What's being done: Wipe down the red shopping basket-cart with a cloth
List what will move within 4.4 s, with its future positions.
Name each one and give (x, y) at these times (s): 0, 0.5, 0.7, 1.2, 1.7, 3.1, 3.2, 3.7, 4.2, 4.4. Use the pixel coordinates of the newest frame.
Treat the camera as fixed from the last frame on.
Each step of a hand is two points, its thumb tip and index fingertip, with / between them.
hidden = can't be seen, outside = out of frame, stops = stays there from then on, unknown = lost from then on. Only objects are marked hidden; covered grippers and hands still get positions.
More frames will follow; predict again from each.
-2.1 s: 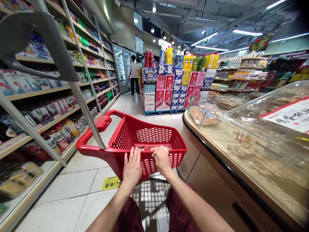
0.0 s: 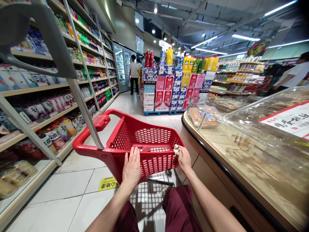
crumpled white cloth: (177, 150) (168, 150) (164, 151) (176, 149) (173, 148) (131, 151) (128, 146) (122, 145) (128, 151) (150, 153)
left hand: (139, 164)/(140, 150) (151, 164)/(154, 151) (150, 165)/(153, 152) (148, 164)/(151, 151) (142, 165)/(144, 151) (124, 165)/(124, 150) (128, 162)/(128, 149) (121, 148)/(122, 144) (125, 154)/(129, 149) (143, 157)/(147, 149)
right hand: (176, 150)/(173, 146) (171, 151)/(167, 147) (169, 153)/(164, 148) (176, 149)/(173, 145) (173, 150)/(169, 145) (136, 154)/(135, 147) (128, 151)/(127, 141) (170, 149)/(168, 143) (173, 151)/(170, 146) (169, 155)/(165, 149)

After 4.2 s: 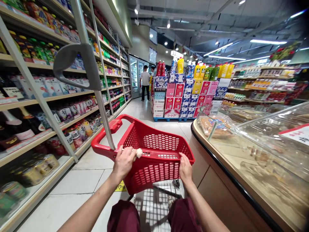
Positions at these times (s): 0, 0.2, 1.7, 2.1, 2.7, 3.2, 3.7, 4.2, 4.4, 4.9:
red shopping basket-cart: (149, 151) (147, 149) (142, 151) (145, 151) (150, 151) (151, 152) (147, 158) (146, 167) (147, 166) (150, 168)
crumpled white cloth: (138, 153) (157, 157) (159, 156) (165, 150) (192, 157) (178, 161) (193, 167) (185, 172) (183, 172) (194, 171)
left hand: (134, 155)/(139, 152) (150, 160)/(155, 154) (146, 160)/(145, 148) unknown
right hand: (181, 158)/(178, 153) (177, 162)/(173, 156) (163, 157)/(160, 153) (172, 152)/(170, 150) (186, 161)/(181, 154) (180, 159)/(179, 157) (193, 170)/(187, 161) (187, 173)/(180, 167) (187, 171)/(183, 165) (194, 170)/(186, 167)

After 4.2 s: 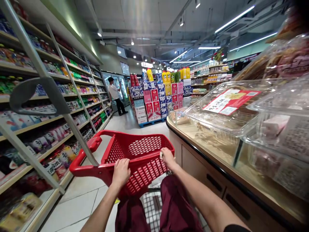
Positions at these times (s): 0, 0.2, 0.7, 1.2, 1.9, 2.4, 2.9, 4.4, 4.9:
crumpled white cloth: (162, 155) (161, 155) (167, 152) (170, 155) (158, 161) (167, 149) hidden (172, 162) (170, 157)
left hand: (128, 167)/(131, 160) (129, 166)/(132, 160) (127, 164)/(131, 160) (126, 170)/(130, 162) (124, 177)/(126, 162) (127, 176)/(126, 162) stops
right hand: (163, 154)/(158, 152) (163, 153)/(160, 151) (167, 151)/(162, 151) (165, 154)/(161, 154) (166, 163)/(159, 156) (171, 151)/(166, 142) unknown

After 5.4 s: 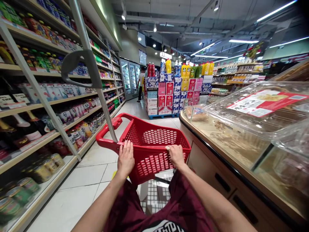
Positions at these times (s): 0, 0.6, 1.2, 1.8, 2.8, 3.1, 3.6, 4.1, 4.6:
crumpled white cloth: (168, 148) (128, 145) (145, 147) (181, 146) (165, 146) (171, 147) (163, 148) stops
left hand: (131, 157)/(132, 143) (120, 156)/(123, 143) (132, 155)/(135, 143) (141, 158)/(142, 145) (144, 159)/(147, 146) stops
right hand: (167, 149)/(165, 147) (131, 147)/(129, 142) (150, 149)/(148, 144) (180, 149)/(178, 144) (172, 151)/(169, 144) (176, 151)/(173, 144) (170, 151)/(168, 145) stops

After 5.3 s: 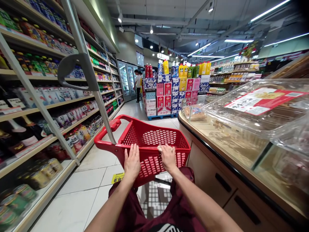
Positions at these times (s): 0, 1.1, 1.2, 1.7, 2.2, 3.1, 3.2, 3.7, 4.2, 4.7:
crumpled white cloth: (160, 149) (168, 148) (169, 148) (157, 149) (133, 148) (159, 149) (154, 149) (168, 148) (170, 147) (179, 147)
left hand: (137, 159)/(138, 146) (136, 161)/(139, 146) (137, 161)/(139, 146) (126, 159)/(128, 146) (112, 158)/(113, 144) (134, 159)/(137, 146) (138, 159)/(141, 147) (141, 160)/(145, 148) stops
right hand: (167, 151)/(163, 146) (168, 151)/(166, 145) (169, 150)/(167, 145) (158, 151)/(155, 146) (134, 150)/(131, 145) (159, 150)/(156, 145) (158, 151)/(155, 146) (175, 151)/(171, 145) (176, 151)/(172, 145) (179, 150)/(176, 145)

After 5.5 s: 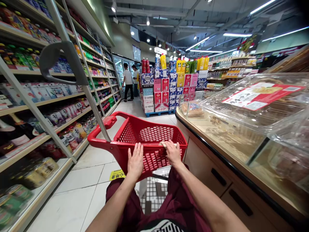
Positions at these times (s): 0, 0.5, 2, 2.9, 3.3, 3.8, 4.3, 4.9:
red shopping basket-cart: (145, 144) (145, 145) (135, 143) (142, 138) (143, 139) (142, 139) (142, 141) (144, 140)
crumpled white cloth: (164, 144) (166, 146) (105, 145) (125, 159) (122, 157) (125, 168) (115, 159) (126, 143)
left hand: (139, 159)/(143, 145) (133, 158)/(137, 144) (98, 155)/(104, 142) (105, 149)/(110, 137) (102, 151)/(107, 137) (102, 152)/(106, 137) (102, 153)/(104, 138) (106, 151)/(110, 138)
right hand: (169, 149)/(165, 142) (167, 148)/(163, 143) (106, 139)/(104, 136) (128, 156)/(127, 156) (124, 155)/(124, 154) (125, 163)/(124, 163) (118, 155)/(117, 155) (134, 140)/(131, 136)

